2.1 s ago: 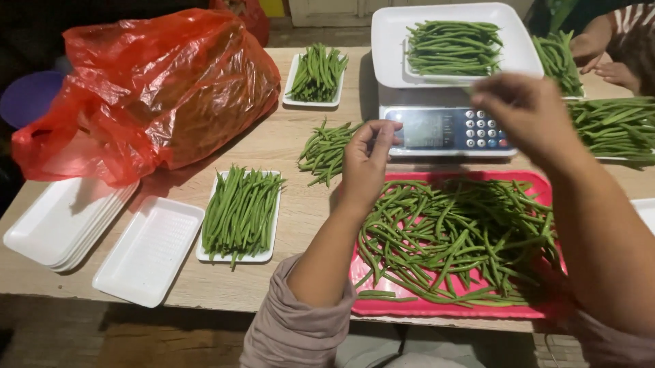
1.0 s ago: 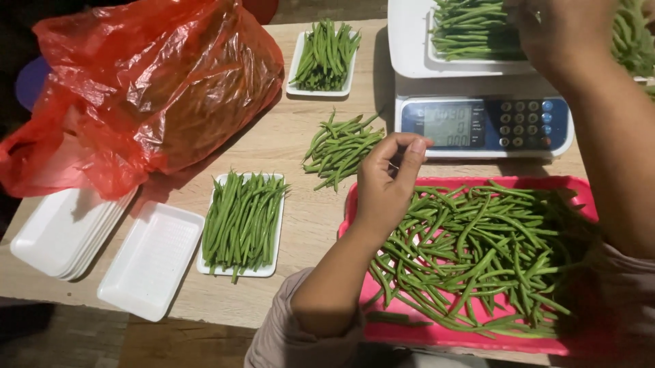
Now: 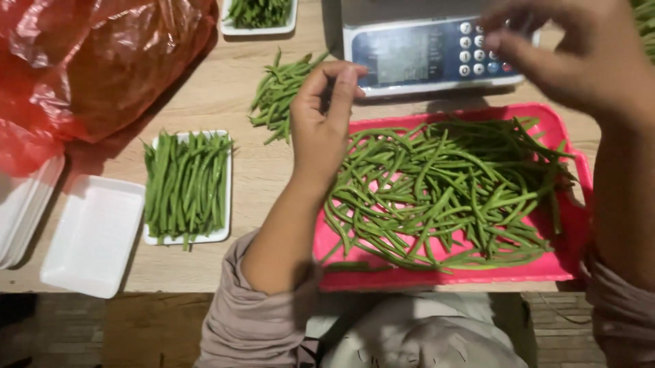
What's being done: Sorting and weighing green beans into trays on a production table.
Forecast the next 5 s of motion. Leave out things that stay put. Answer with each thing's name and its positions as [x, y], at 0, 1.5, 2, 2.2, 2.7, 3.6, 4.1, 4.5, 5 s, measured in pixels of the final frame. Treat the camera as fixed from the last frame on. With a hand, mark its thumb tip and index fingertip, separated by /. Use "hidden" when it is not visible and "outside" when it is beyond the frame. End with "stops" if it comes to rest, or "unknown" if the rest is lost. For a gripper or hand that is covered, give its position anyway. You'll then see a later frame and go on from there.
green bean: hidden [440, 144] [435, 132] [435, 130] [295, 72] hidden hidden hidden hidden
long green bean: hidden hidden hidden hidden hidden hidden [440, 122] [437, 123] [423, 114]
left hand: [349, 72]/[363, 75] [427, 162]/[422, 150] [415, 137]/[411, 133] [413, 136]/[411, 129] [290, 76]/[286, 73] [404, 153]/[428, 136] [412, 141]/[411, 139] [409, 137]/[406, 133] [378, 107]/[371, 109]
right hand: [479, 57]/[480, 48] [456, 150]/[453, 140] [456, 144]/[448, 132] [463, 130]/[458, 127] [499, 84]/[500, 78] [492, 98]/[492, 94] [472, 115]/[465, 104] [468, 117]/[461, 113] [494, 96]/[490, 91]

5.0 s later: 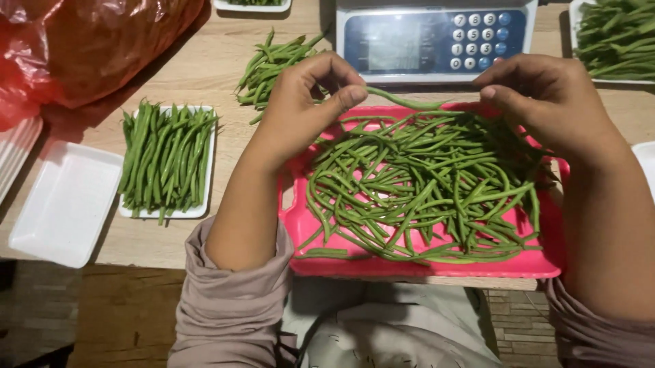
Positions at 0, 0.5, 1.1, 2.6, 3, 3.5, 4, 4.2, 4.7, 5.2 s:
long green bean: [411, 103] [413, 95] [372, 120] hidden hidden hidden hidden hidden hidden hidden
curved green bean: hidden hidden hidden hidden hidden hidden [362, 124] [362, 110] [357, 112] [357, 112]
left hand: [365, 91]/[358, 92] [375, 114]/[369, 117] [352, 124]/[341, 102] [298, 65]/[298, 49] [319, 62]/[322, 51] [367, 131]/[364, 128] [346, 152]/[350, 142] [332, 130]/[343, 129] [377, 199]/[380, 191] [391, 179]/[393, 173]
right hand: [484, 92]/[481, 87] [489, 84]/[484, 82] [484, 87]/[478, 85] [492, 82]/[490, 80] [488, 91]/[483, 89] [480, 98]/[478, 101] stops

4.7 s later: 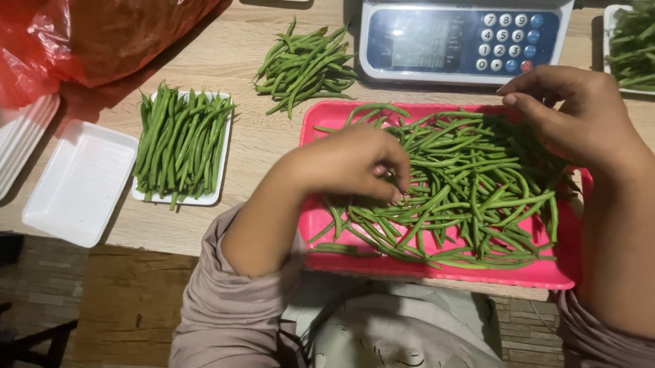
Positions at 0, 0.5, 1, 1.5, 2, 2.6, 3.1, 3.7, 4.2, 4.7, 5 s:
green bean: hidden [418, 182] [403, 131] hidden hidden hidden hidden hidden hidden hidden hidden
left hand: [395, 198]/[400, 191] [413, 179]/[415, 173] [412, 108]/[406, 98] [406, 180]/[402, 176] [397, 187]/[399, 179] [414, 108]/[411, 99] [406, 99]/[411, 87] [423, 151]/[426, 145] [429, 229]/[433, 231] [432, 267]/[427, 270] [444, 275]/[433, 256]
right hand: [511, 98]/[507, 100] [510, 98]/[506, 100] [511, 96]/[506, 98] [508, 98]/[505, 101] [507, 100]/[504, 100] [505, 100]/[501, 98] [504, 97]/[498, 97] [510, 89]/[506, 89] [515, 83]/[509, 81] stops

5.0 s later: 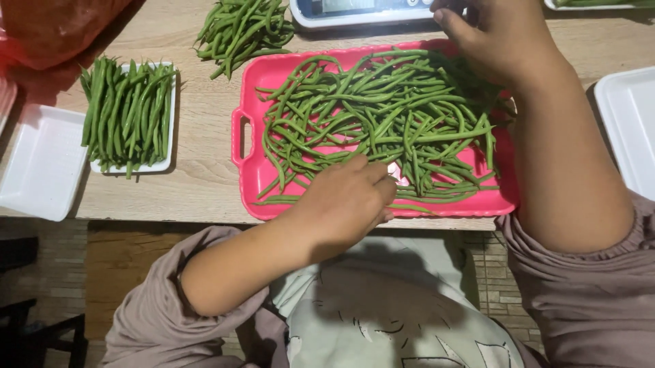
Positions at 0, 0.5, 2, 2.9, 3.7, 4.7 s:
light green bean: [403, 208] [406, 193] [326, 44] outside hidden hidden
long green bean: hidden hidden hidden hidden [406, 113] [461, 45]
left hand: [390, 216]/[380, 199] [399, 189]/[408, 184] [321, 70]/[321, 62] [213, 9]/outside [383, 134]/[369, 115] [355, 112]/[356, 98]
right hand: [442, 12]/[442, 10] [443, 16]/[439, 12] [445, 18]/[438, 15] [445, 17]/[439, 16] [410, 118]/[405, 104] outside

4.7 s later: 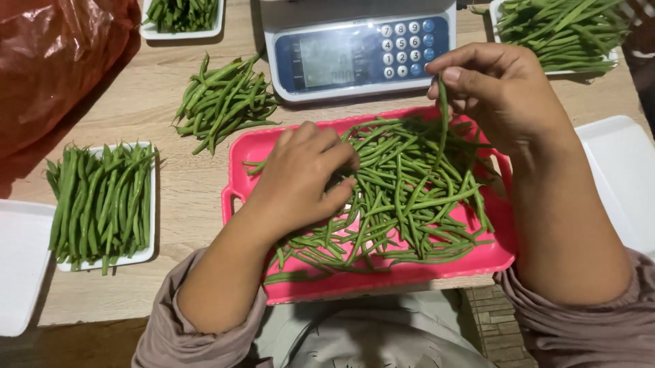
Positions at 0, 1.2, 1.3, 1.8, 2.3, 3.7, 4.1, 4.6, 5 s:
long green bean: [444, 118] [380, 101] [377, 102] [370, 141] [328, 133] outside outside hidden hidden
left hand: [350, 182]/[349, 167] [340, 134]/[334, 130] [342, 137]/[338, 127] [365, 160]/[364, 148] [354, 147]/[345, 132] outside outside [296, 72]/[295, 64] [311, 120]/[313, 119]
right hand: [442, 76]/[433, 69] [431, 92]/[423, 81] [431, 89]/[423, 80] [398, 129]/[389, 122] [370, 164]/[362, 148] [450, 57]/[444, 61] [434, 72]/[428, 73] [430, 73]/[424, 68] [432, 85]/[430, 90]

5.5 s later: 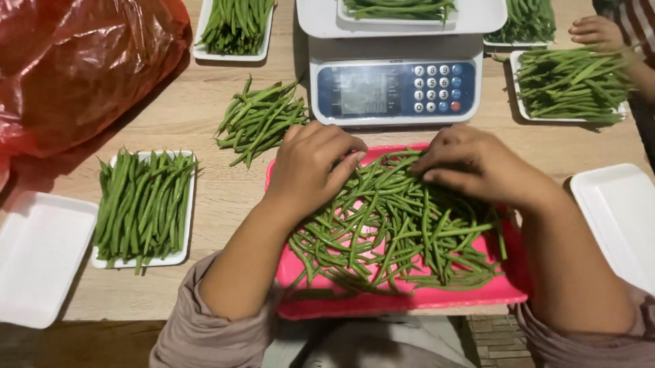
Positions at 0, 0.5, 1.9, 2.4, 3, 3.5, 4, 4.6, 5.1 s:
long green bean: hidden hidden [450, 191] [411, 184] [376, 152] [398, 168] [388, 157] [389, 15] outside
left hand: [359, 154]/[359, 153] [337, 159]/[356, 150] [373, 172]/[384, 168] [410, 208]/[398, 211] [371, 152]/[381, 147] [391, 175]/[388, 167] [369, 158]/[375, 154] [383, 36]/[382, 25] outside
right hand: [427, 179]/[414, 171] [449, 159]/[430, 154] [472, 164]/[467, 155] [429, 180]/[416, 154] [415, 187]/[400, 169] [416, 173]/[404, 169] [487, 108]/[486, 109] [495, 98]/[497, 112] [492, 94]/[494, 106]

